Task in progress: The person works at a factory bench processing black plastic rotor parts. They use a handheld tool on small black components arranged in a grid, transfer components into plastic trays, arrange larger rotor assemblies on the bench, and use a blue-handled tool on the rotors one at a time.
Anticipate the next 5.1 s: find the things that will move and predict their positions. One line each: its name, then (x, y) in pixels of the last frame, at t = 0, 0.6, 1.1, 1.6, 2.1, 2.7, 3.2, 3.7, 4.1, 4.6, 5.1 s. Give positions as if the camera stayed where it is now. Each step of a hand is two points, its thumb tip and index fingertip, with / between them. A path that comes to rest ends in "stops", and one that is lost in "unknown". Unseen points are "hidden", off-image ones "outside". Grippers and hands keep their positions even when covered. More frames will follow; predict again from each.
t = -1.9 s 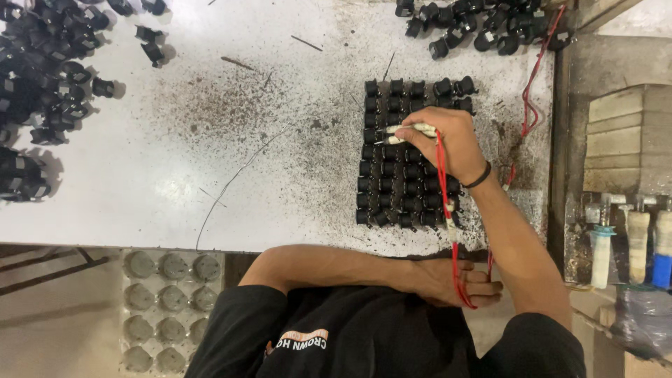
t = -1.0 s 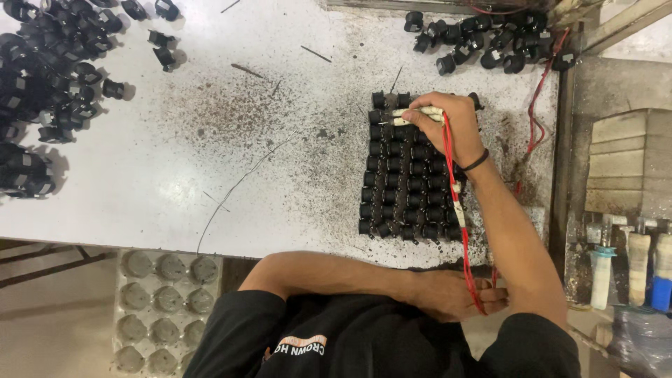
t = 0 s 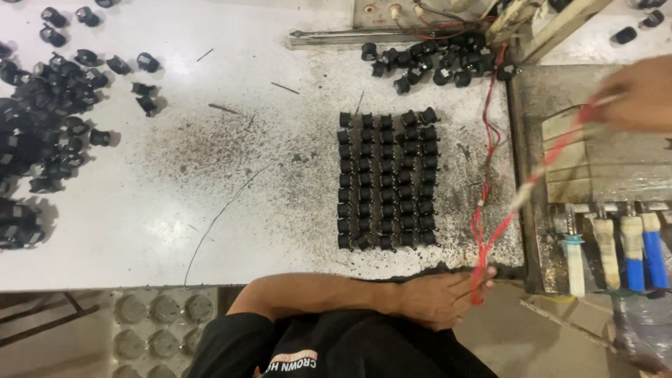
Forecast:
clear plastic tray: (163, 338) (163, 338) (123, 362) (139, 349) outside (46, 267) (176, 239) (188, 193) (206, 180) (211, 173) (218, 168)
trio of small black components: hidden hidden hidden hidden hidden hidden (337, 147) (277, 100) (266, 59) stops
trio of small black components: hidden hidden hidden hidden hidden hidden hidden hidden (339, 182) (270, 121) (270, 121)
left hand: (459, 320)/(487, 287) (365, 305)/(378, 292) (172, 285)/(159, 286) (198, 274)/(199, 276) outside (173, 316)/(125, 301) (247, 153)/(244, 120) (214, 114)/(215, 80) (224, 98)/(216, 66) (225, 97)/(218, 63) (231, 90)/(222, 58)
right hand: (541, 124)/(545, 120) (559, 94)/(565, 81) (260, 211)/(228, 185) (244, 228)/(217, 198) (238, 230)/(205, 203) outside (358, 150)/(332, 155) (316, 101)/(295, 96) (349, 189)/(330, 186) (330, 202)/(308, 193) (281, 208)/(274, 192)

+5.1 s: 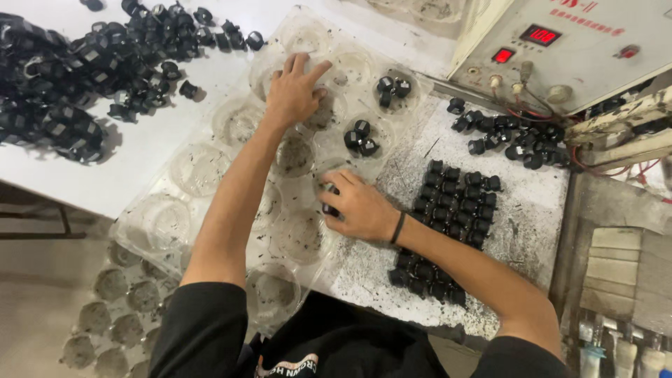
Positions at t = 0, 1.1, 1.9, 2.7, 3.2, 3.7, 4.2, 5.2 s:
trio of small black components: (331, 202) (341, 185) stops
trio of small black components: hidden (374, 89) (343, 64) stops
trio of small black components: hidden hidden (349, 141) (319, 107) stops
trio of small black components: hidden hidden hidden (409, 135) (299, 42) stops
trio of small black components: hidden hidden (411, 258) (300, 145) (302, 152) (287, 158) stops
trio of small black components: hidden hidden hidden hidden hidden (402, 187) (268, 78) (268, 78)
trio of small black components: hidden hidden hidden hidden hidden (436, 270) (364, 212) (250, 130)
left hand: (323, 93)/(328, 63) (321, 94)/(329, 57) (400, 287)/(418, 250) (329, 153)/(310, 136) (317, 153)/(306, 141) (415, 305)/(437, 272) (368, 227)/(371, 194) (279, 134)/(258, 121)
right hand: (336, 218)/(334, 200) (378, 102)/(367, 88) (357, 152)/(342, 139) (414, 140)/(394, 132) (352, 88)/(331, 92) (406, 194)/(389, 184) (358, 103)/(332, 107) (337, 231)/(317, 230)

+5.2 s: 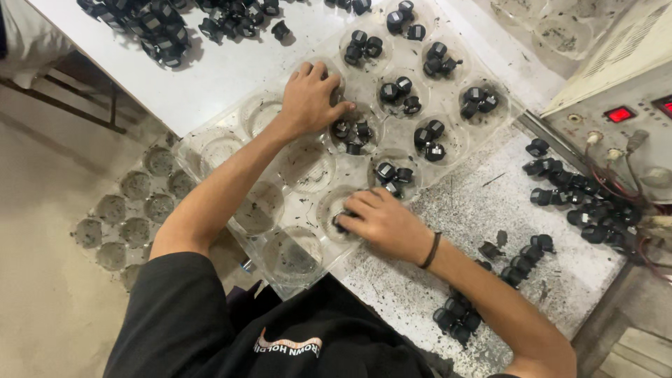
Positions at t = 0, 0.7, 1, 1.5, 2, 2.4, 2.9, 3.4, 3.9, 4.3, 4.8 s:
clear plastic tray: (350, 134) (350, 134) (350, 134) (350, 134) (350, 134) (350, 134) (350, 134) (350, 134) (349, 132) (330, 130) (341, 44)
trio of small black components: hidden (447, 210) (309, 167) (295, 160) stops
trio of small black components: hidden (454, 304) (459, 300) (279, 112) (278, 113) (260, 118) (260, 118) (260, 118) (260, 118) (260, 118) hidden
trio of small black components: hidden hidden hidden (528, 254) (288, 236) (277, 252) stops
trio of small black components: hidden hidden hidden (467, 320) (467, 320) (467, 320) (469, 323) (216, 150) (142, 134) stops
trio of small black components: hidden hidden hidden (501, 286) (496, 286) (491, 286) (538, 269) (331, 216) (179, 184) stops
left hand: (351, 107)/(336, 86) (433, 326)/(467, 303) (435, 335)/(473, 308) (299, 123)/(284, 103) (298, 121)/(283, 111) (351, 153)/(351, 134) (460, 342)/(478, 320) (255, 150)/(237, 140) (235, 197)/(242, 185) (188, 181)/(207, 174) outside/(146, 12)
right hand: (374, 224)/(356, 215) (452, 222)/(428, 211) (360, 179)/(327, 172) (533, 266)/(516, 244) (296, 268)/(274, 254) (503, 296)/(471, 275) (538, 280)/(534, 259) (350, 226)/(328, 216) (488, 115)/(517, 109) (489, 90)/(507, 81) outside

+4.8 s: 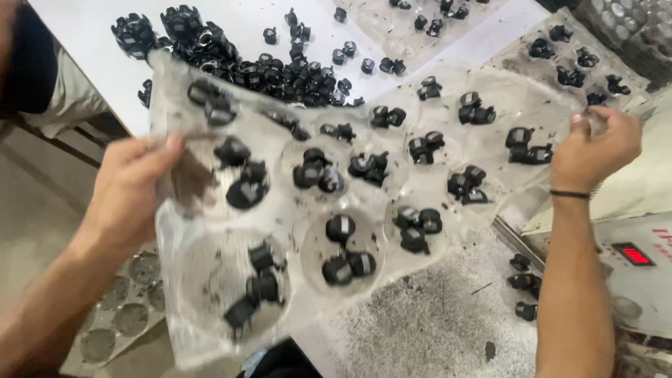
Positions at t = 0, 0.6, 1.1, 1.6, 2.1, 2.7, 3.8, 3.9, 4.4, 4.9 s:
clear plastic tray: (362, 173) (388, 1) outside (421, 27) stops
bunch of small black components: hidden hidden hidden hidden (561, 313) (536, 304) (491, 280) (491, 273) (439, 226) (350, 137)
left hand: (180, 135)/(213, 143) outside outside (378, 44)/(361, 20) (498, 299)/(515, 247) (521, 329)/(554, 287) (466, 298)/(519, 255) (473, 298)/(521, 255) (418, 248)/(454, 204) (306, 146)/(263, 106)
right hand: (577, 129)/(587, 117) (519, 18)/(522, 13) (443, 15)/(450, 1) (520, 248)/(533, 228) (578, 340)/(621, 348) (536, 300)/(564, 296) (500, 294)/(536, 274) (477, 285)/(520, 257) (415, 230)/(457, 204) (368, 194)/(389, 164)

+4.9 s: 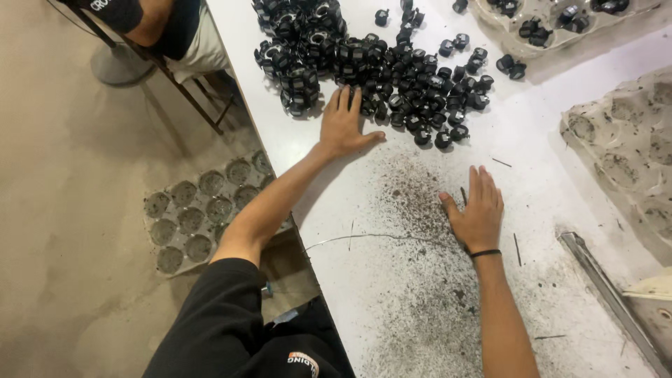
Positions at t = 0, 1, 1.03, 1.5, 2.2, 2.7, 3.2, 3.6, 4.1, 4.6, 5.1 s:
black toothed rotor: hidden (418, 220) (434, 231) (622, 354) (622, 354) (622, 354) (622, 354) (622, 354) (622, 354) (653, 369) (607, 343)
black toothed rotor: hidden hidden hidden hidden (517, 310) (517, 310) (517, 310) (508, 300) (518, 278) outside outside
black toothed rotor: hidden hidden hidden hidden (499, 301) (499, 301) (499, 301) (489, 293) (484, 268) stops
stack of black toothed rotors: hidden (305, 70) (305, 70) (350, 137) (459, 210) stops
cluster of stacked black rotors: (297, 42) (297, 42) (297, 42) (297, 42) (314, 30) (324, 79) (347, 151) (345, 148) (393, 178) stops
left hand: (390, 130)/(359, 83) (346, 85)/(317, 48) (332, 67)/(290, 26) (372, 137)/(339, 105) (355, 26)/outside (354, 63)/(335, 25) (350, 154)/(341, 113) (363, 150)/(352, 120) (421, 177)/(405, 145) outside outside/(627, 364)
right hand: (441, 195)/(474, 169) (404, 244)/(419, 205) (415, 254)/(432, 217) (380, 289)/(398, 258) (319, 259)/(332, 217) (320, 261)/(333, 218) (329, 263)/(341, 231) (476, 298)/(515, 268) (498, 277)/(535, 258) outside outside

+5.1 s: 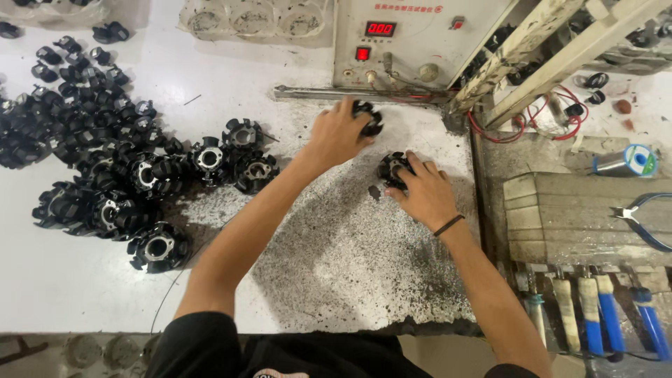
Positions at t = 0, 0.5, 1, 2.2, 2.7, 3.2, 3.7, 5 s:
black toothed rotor: (363, 119) (406, 198) (410, 156) stops
black toothed rotor: (397, 170) (404, 138) (417, 118) stops
black toothed rotor: hidden (295, 144) (295, 144) (415, 198) stops
black toothed rotor: hidden hidden hidden (409, 267) (420, 242) (417, 240) (426, 240) hidden
black toothed rotor: (256, 172) (256, 172) (256, 172) (256, 172) (256, 172) (371, 272) (430, 290) (418, 281)
black toothed rotor: hidden hidden hidden hidden hidden (258, 176) (258, 176) (349, 206)
left hand: (370, 143)/(363, 121) (396, 200)/(406, 179) (410, 140)/(415, 115) (407, 278)/(408, 244) (366, 204)/(366, 174) (353, 300)/(360, 272) (406, 259)/(419, 236) (358, 196)/(354, 202)
right hand: (390, 194)/(400, 175) (409, 187)/(409, 162) (401, 180)/(413, 164) (409, 223)/(420, 207) (400, 257)/(420, 247) (409, 263)/(422, 246) (409, 303)/(429, 293) (373, 212)/(369, 187)

